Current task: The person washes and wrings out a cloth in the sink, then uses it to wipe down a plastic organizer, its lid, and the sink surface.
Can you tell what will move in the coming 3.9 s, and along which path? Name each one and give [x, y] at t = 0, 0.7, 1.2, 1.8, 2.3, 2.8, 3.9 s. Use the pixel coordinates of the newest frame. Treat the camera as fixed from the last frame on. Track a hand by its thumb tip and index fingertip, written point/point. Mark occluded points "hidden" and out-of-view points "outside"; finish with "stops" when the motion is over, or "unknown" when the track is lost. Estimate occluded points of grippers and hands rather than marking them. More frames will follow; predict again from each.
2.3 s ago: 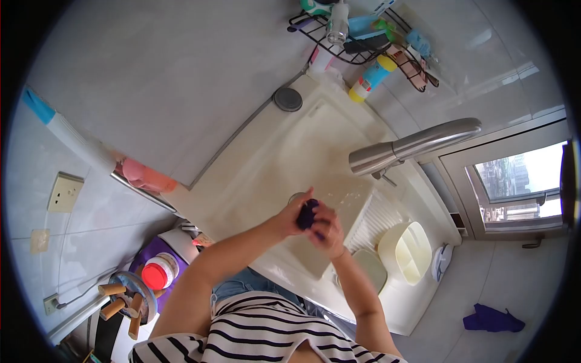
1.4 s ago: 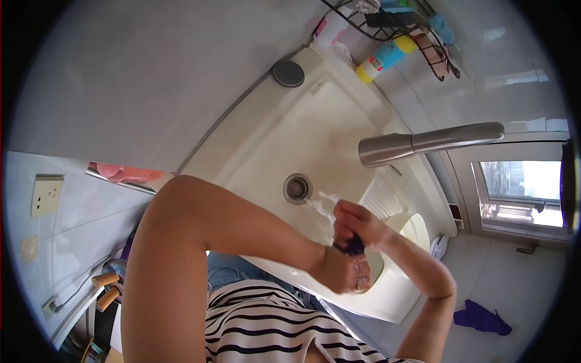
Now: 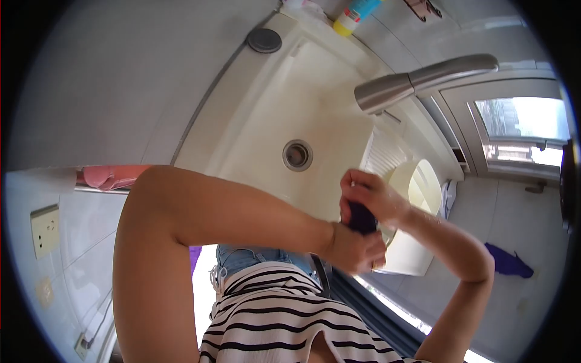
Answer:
purple cloth: [361, 218] [330, 173] [313, 149] [336, 158] [416, 277] [403, 275] [496, 245]
white plastic organizer with compartments: [416, 192] [416, 192] [416, 192] [416, 192] [416, 192] [419, 193] [393, 239]
left hand: [357, 258]/[369, 251] [327, 200]/[328, 197] [322, 186]/[340, 186] [342, 172]/[320, 142] [422, 248]/[423, 226] [410, 189]/[401, 181] [388, 227]/[394, 225]
right hand: [344, 192]/[343, 194] [313, 160]/[315, 157] [327, 148]/[324, 146] [341, 228]/[345, 209] [424, 274]/[414, 273] [397, 277]/[399, 267] [488, 251]/[505, 242]

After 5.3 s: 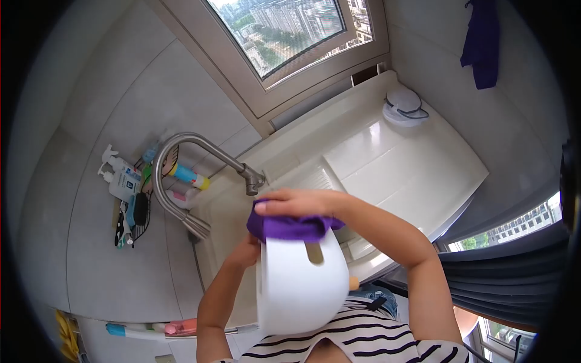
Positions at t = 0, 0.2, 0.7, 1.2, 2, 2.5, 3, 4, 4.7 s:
purple cloth: [292, 226] [299, 189] [297, 211] [454, 168] [377, 178] [380, 249] [365, 259] [306, 253] [284, 262]
white plastic organizer with compartments: [300, 280] [272, 256] [228, 177] [244, 196] [278, 239] [276, 209] [246, 229] [229, 257] [218, 244]
grey-green organizer lid with hinged flap: [352, 240] [352, 240] [352, 240] [352, 240] [352, 240] [335, 198] [323, 203] stops
left hand: [272, 243]/[276, 229] [265, 244]/[274, 236] [261, 185]/[273, 183] [276, 217]/[285, 224] [299, 250]/[321, 249] [307, 221]/[318, 210] [282, 234]/[294, 242] [245, 249]/[266, 246] [281, 227]/[285, 217]
right hand: [259, 210]/[258, 214] [282, 177]/[265, 195] [270, 251]/[261, 226] [454, 152]/[455, 142] [369, 186]/[367, 177] [377, 253]/[377, 243] [345, 266]/[343, 238] [279, 247]/[277, 236] [258, 241]/[263, 227]

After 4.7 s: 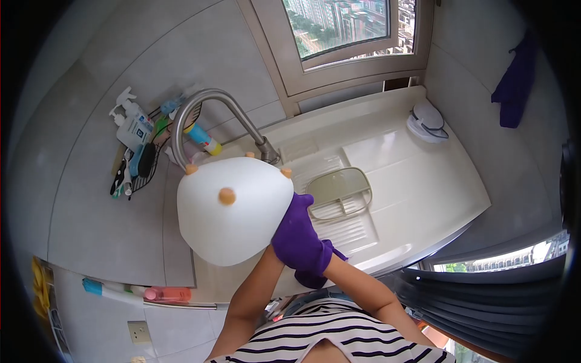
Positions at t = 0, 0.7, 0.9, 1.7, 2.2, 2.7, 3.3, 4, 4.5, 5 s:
purple cloth: [301, 241] [320, 225] [318, 231] [323, 228] [289, 220] [289, 231] [287, 230] [278, 222] [291, 239] [297, 239]
white plastic organizer with compartments: [235, 211] [292, 160] [283, 178] [250, 179] [277, 191] [267, 192] [275, 194] [271, 190] [254, 193] hidden
left hand: [302, 206]/[307, 197] [258, 238]/[258, 225] [234, 221]/[220, 195] [219, 197]/[221, 184] [239, 209]/[236, 195] [214, 209]/[230, 188] [233, 206]/[224, 192] [228, 203]/[225, 189] [209, 213]/[209, 185] unknown
right hand: [281, 215]/[286, 201] [302, 204]/[305, 189] [300, 204]/[303, 186] [289, 232]/[283, 199] [256, 199]/[264, 172] [254, 222]/[249, 202] [254, 219]/[254, 194] [239, 201]/[245, 178] [263, 239]/[257, 222] [264, 232]/[263, 217]

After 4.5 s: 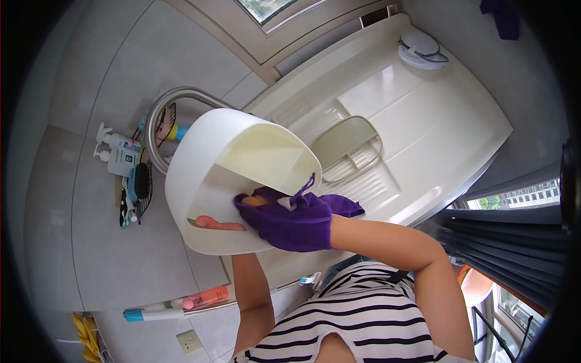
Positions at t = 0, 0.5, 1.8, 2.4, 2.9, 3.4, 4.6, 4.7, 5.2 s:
purple cloth: [294, 220] [303, 217] [321, 209] [373, 167] [340, 187] [374, 185] [350, 211] [356, 198] [336, 186]
white plastic organizer with compartments: [241, 181] hidden [286, 158] [249, 177] [270, 185] [225, 188] [251, 146] [234, 140] [257, 159]
right hand: [262, 228]/[252, 211] [264, 219]/[259, 202] [281, 187]/[279, 169] [334, 174]/[331, 136] [288, 186]/[273, 164] [334, 189]/[328, 177] [326, 212]/[311, 194] [326, 198]/[314, 179] [290, 183]/[285, 178]

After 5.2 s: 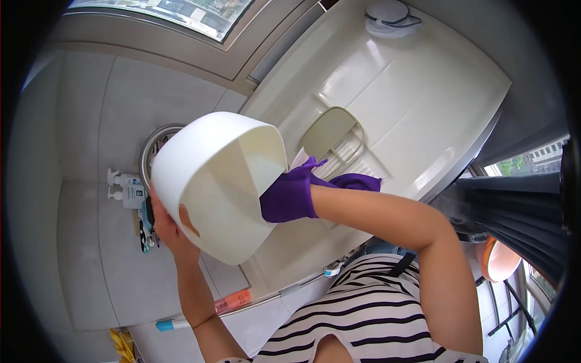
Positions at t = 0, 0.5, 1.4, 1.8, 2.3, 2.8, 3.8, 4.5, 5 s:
purple cloth: [294, 194] [293, 187] [314, 201] [313, 190] [282, 209] [324, 156] [316, 137] [401, 186] [414, 200]
white plastic organizer with compartments: [220, 184] [227, 179] [215, 180] [202, 169] [233, 159] [221, 164] [256, 159] [369, 91] [425, 75]
left hand: [177, 204]/[162, 188] [184, 194]/[161, 175] [189, 189]/[177, 170] [169, 181]/[152, 164] [211, 182]/[174, 174] [190, 190]/[178, 180] [271, 169]/[280, 158] [349, 121]/[339, 106] [401, 100]/[392, 97]
right hand: [247, 201]/[244, 196] [244, 200]/[244, 196] [280, 201]/[267, 186] [281, 213]/[273, 211] [252, 218]/[237, 213] [284, 151]/[283, 126] [279, 145]/[255, 114] [389, 148]/[368, 143] [391, 195]/[381, 186]

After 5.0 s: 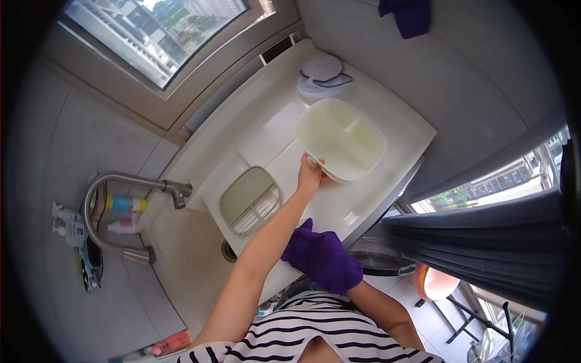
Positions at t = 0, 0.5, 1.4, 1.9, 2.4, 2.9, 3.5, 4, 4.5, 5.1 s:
purple cloth: [321, 257] [304, 252] [201, 244] [230, 228] [199, 243] [232, 255] [216, 234] [213, 238] [223, 232] [260, 250]
grey-green organizer lid with hinged flap: [251, 201] [239, 204] [155, 251] [171, 254] [181, 273] [163, 250] [172, 251] [171, 251] [164, 250] [158, 243]
left hand: [317, 162]/[310, 157] [233, 204]/[222, 199] [177, 270]/[180, 261] [165, 279]/[169, 271] [181, 290]/[180, 280] [177, 269]/[172, 268] [167, 283]/[178, 286] [184, 286]/[192, 293] [148, 267]/[158, 274] [146, 267]/[157, 275]
right hand: [298, 254]/[290, 245] [292, 236]/[281, 236] [181, 258]/[169, 236] [207, 212]/[207, 185] [176, 232]/[169, 215] [194, 251]/[183, 234] [190, 220]/[188, 211] [192, 227]/[176, 206] [201, 210]/[199, 204] [236, 241]/[237, 232]

